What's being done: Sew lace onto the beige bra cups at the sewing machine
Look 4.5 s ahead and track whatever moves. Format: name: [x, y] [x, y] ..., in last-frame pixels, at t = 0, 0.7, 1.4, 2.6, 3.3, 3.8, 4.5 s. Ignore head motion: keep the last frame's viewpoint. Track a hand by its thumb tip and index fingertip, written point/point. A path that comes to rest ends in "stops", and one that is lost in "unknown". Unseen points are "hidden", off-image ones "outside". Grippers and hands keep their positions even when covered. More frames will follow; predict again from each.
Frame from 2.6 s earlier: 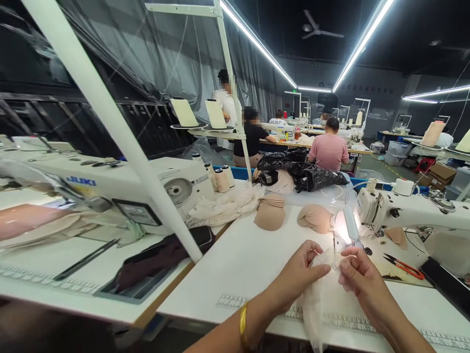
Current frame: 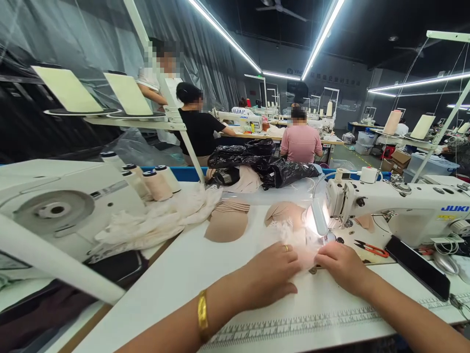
sheer cream lace piece: [295, 245] [291, 241] [291, 241] [310, 231] [291, 261] [307, 274] [307, 270]
beige bra cup: [303, 257] [319, 253] [320, 252] [315, 235] [306, 261] [312, 276] [315, 276]
left hand: [297, 269]/[291, 275] [315, 258]/[311, 267] [318, 258]/[316, 265] [323, 242]/[317, 246] [331, 311]/[328, 298] [291, 254]/[301, 253] [304, 253]/[308, 253]
right hand: [323, 255]/[317, 261] [338, 258]/[325, 264] [339, 258]/[327, 264] [336, 251]/[327, 252] [318, 255]/[321, 241] [332, 288]/[336, 268] [331, 288]/[337, 264]

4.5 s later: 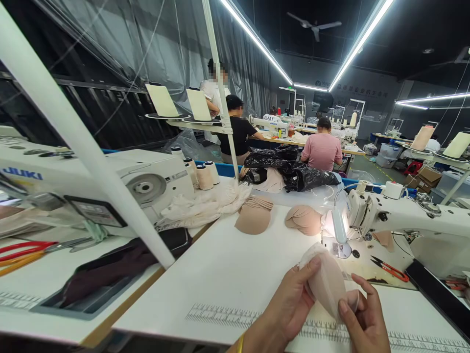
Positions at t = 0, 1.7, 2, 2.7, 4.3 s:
sheer cream lace piece: [322, 275] [338, 289] [336, 291] [339, 275] [343, 255]
beige bra cup: [329, 282] [346, 263] [345, 265] [341, 258] [343, 250]
left hand: [321, 257]/[324, 258] [334, 281]/[332, 288] unknown
right hand: [345, 298]/[351, 276] [354, 261]/[342, 265] [355, 261]/[342, 264] [351, 271]/[347, 281] [362, 258]/[351, 251]

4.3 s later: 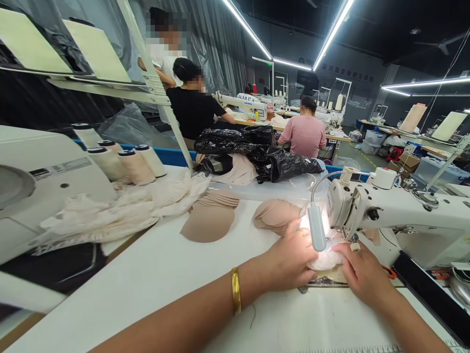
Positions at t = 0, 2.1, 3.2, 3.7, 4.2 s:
sheer cream lace piece: [326, 258] [321, 259] [318, 247] [306, 219] [308, 210]
beige bra cup: [325, 252] [317, 247] [309, 225] [306, 213] [307, 203]
right hand: [348, 259]/[335, 253] [347, 252]/[336, 247] [344, 272]/[333, 279] [340, 263]/[326, 261] [339, 260]/[327, 260]

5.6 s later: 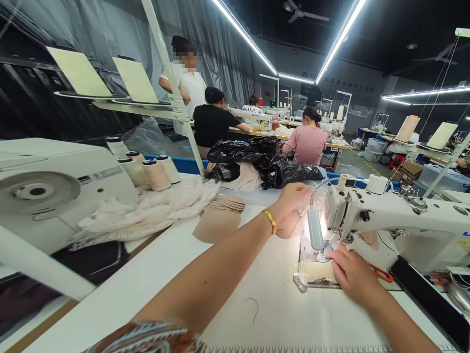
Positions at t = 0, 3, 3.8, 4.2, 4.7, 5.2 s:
orange thread snips: [380, 273] [380, 273] [375, 272] [318, 318] [359, 301] [384, 301]
sheer cream lace piece: hidden [180, 201] [235, 255] [277, 298] [215, 302] [179, 284]
sheer cream lace piece: hidden hidden hidden [285, 269] [293, 283] [301, 291]
left hand: [313, 186]/[305, 195] [185, 199]/[181, 206] [266, 283]/[276, 259] [288, 322]/[301, 271] [230, 258]/[246, 234] [281, 282]/[284, 290]

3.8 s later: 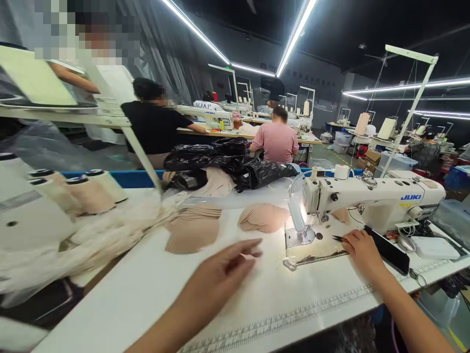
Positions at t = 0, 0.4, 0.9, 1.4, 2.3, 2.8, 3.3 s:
orange thread snips: [348, 241] [308, 279] [337, 261] [353, 256] stops
sheer cream lace piece: [225, 253] [272, 275] [217, 290] [178, 283] stops
sheer cream lace piece: hidden [275, 255] [283, 263] [291, 269] [272, 284] [272, 287] [289, 296]
beige bra cup: hidden hidden hidden hidden [267, 220] [269, 218] [275, 279]
left hand: [260, 268]/[264, 250] [284, 291]/[289, 254] [221, 256]/[232, 234] [272, 268]/[276, 274] [270, 240]/[268, 245] [243, 212]/[251, 211] [257, 268]/[252, 272]
right hand: [347, 238]/[344, 242] [304, 282]/[307, 283] [334, 265]/[336, 266] [310, 292]/[304, 282] [291, 253]/[297, 264] [290, 253]/[295, 264] [298, 245]/[294, 263]

